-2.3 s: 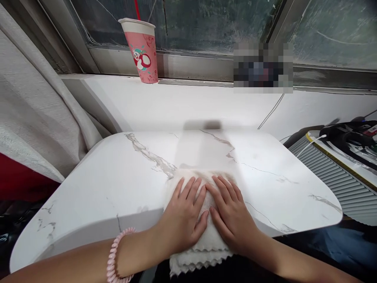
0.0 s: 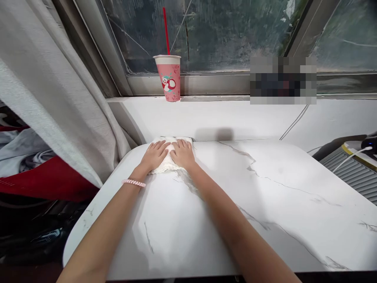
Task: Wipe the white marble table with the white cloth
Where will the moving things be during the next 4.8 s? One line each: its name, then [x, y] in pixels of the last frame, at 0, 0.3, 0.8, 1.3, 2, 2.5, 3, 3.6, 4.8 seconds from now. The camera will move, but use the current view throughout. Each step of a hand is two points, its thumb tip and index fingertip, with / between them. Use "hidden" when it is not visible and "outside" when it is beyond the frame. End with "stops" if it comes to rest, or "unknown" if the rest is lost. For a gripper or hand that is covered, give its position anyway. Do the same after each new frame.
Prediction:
white cloth: [170, 155] [167, 182] [155, 238] [123, 250] [147, 159] [155, 154] [174, 153] [174, 216] [209, 232]
left hand: [167, 150]/[170, 144] [164, 177]/[169, 165] [154, 232]/[165, 205] [119, 238]/[132, 211] [145, 155]/[150, 148] [154, 148]/[159, 142] [171, 148]/[174, 142] [170, 208]/[176, 187] [210, 223]/[212, 196]
right hand: [173, 150]/[172, 145] [172, 178]/[171, 167] [162, 250]/[160, 212] [124, 259]/[127, 221] [144, 162]/[149, 150] [157, 154]/[158, 145] [177, 153]/[175, 144] [182, 224]/[173, 197] [222, 237]/[207, 205]

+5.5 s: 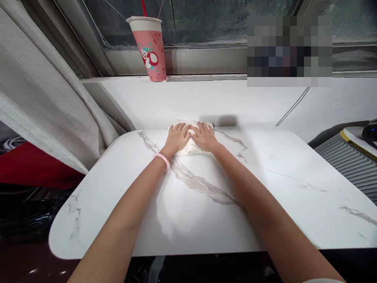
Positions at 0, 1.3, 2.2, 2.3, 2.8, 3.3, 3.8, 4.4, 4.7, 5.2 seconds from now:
white cloth: [190, 139] [226, 223] [242, 210] [232, 189] [222, 141] [229, 139] [236, 144] [259, 203] [266, 214] [278, 211]
left hand: [189, 133]/[191, 126] [231, 212]/[223, 185] [253, 203]/[242, 178] [241, 181]/[233, 162] [224, 134]/[223, 127] [231, 132]/[228, 126] [239, 138]/[235, 130] [266, 196]/[256, 173] [273, 208]/[262, 182] [290, 203]/[275, 178]
right hand: [193, 135]/[191, 128] [234, 220]/[228, 190] [251, 204]/[243, 178] [242, 182]/[234, 161] [227, 130]/[222, 127] [234, 129]/[229, 125] [241, 137]/[236, 130] [267, 192]/[257, 172] [272, 202]/[262, 181] [286, 195]/[274, 177]

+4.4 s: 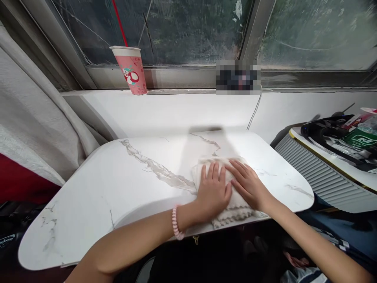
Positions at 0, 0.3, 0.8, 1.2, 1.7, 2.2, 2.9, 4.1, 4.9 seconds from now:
white cloth: [227, 191] [232, 198] [241, 195] [231, 160] [221, 145] [218, 142] [210, 145] [202, 202] [191, 144]
left hand: [231, 184]/[224, 167] [236, 192]/[229, 173] [248, 187]/[239, 169] [233, 152]/[229, 144] [224, 138]/[221, 132] [220, 134]/[218, 129] [211, 139]/[209, 134] [207, 194]/[205, 176] [192, 137]/[193, 133]
right hand: [232, 180]/[225, 166] [236, 188]/[228, 172] [245, 181]/[238, 168] [233, 149]/[229, 144] [223, 136]/[220, 131] [221, 133]/[218, 128] [214, 138]/[210, 134] [209, 190]/[203, 175] [195, 136]/[192, 133]

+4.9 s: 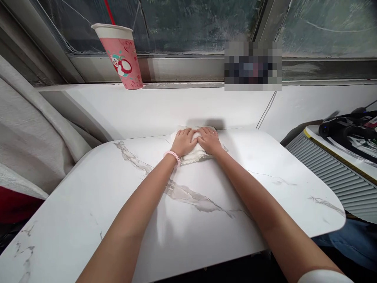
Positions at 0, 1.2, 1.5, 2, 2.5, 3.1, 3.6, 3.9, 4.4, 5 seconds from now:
white cloth: [196, 146] [183, 170] [186, 221] [155, 252] [160, 165] [142, 148] [136, 180] [95, 271] [44, 267] [114, 154]
left hand: [196, 138]/[197, 133] [184, 164]/[184, 153] [188, 211]/[189, 188] [158, 233]/[166, 204] [159, 158]/[163, 149] [143, 140]/[146, 135] [134, 174]/[140, 161] [99, 252]/[109, 219] [50, 243]/[69, 213] [115, 147]/[120, 140]
right hand: [200, 137]/[196, 133] [188, 161]/[185, 152] [191, 206]/[186, 185] [161, 243]/[158, 204] [162, 160]/[163, 146] [143, 141]/[145, 135] [139, 175]/[139, 161] outside/[99, 233] [35, 275]/[48, 235] [115, 149]/[114, 143]

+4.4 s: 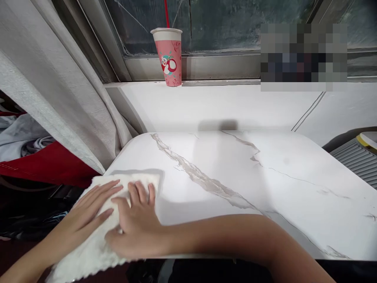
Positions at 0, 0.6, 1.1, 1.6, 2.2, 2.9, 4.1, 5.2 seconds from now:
white cloth: [109, 224] [151, 143] [150, 150] [132, 238] [185, 180] [211, 145] [265, 221] [229, 142]
left hand: [109, 208]/[122, 187] [152, 137]/[155, 132] [151, 144]/[155, 137] [133, 220]/[141, 194] [187, 169]/[188, 157] [210, 137]/[207, 130] [271, 209]/[257, 181] [231, 133]/[228, 129]
right hand: [108, 228]/[112, 201] [153, 139]/[152, 134] [154, 147]/[153, 142] [138, 244]/[133, 212] [189, 178]/[186, 166] [213, 141]/[209, 134] [276, 218]/[263, 191] [236, 136]/[228, 129]

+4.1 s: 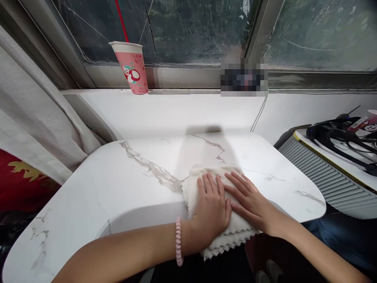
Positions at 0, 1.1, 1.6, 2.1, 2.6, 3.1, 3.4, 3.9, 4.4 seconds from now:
white cloth: [223, 211] [199, 145] [215, 146] [226, 171] [272, 209] [242, 169] [223, 151] [214, 145] [211, 151]
left hand: [228, 199]/[218, 177] [200, 137]/[198, 133] [218, 138]/[214, 133] [233, 163]/[227, 151] [284, 207]/[270, 182] [245, 156]/[238, 147] [225, 139]/[221, 135] [214, 133]/[212, 132] [212, 142]/[207, 136]
right hand: [230, 206]/[220, 184] [204, 138]/[198, 133] [223, 140]/[216, 134] [235, 164]/[226, 154] [277, 194]/[269, 189] [249, 155]/[242, 148] [229, 139]/[224, 135] [218, 134]/[215, 130] [215, 141]/[211, 135]

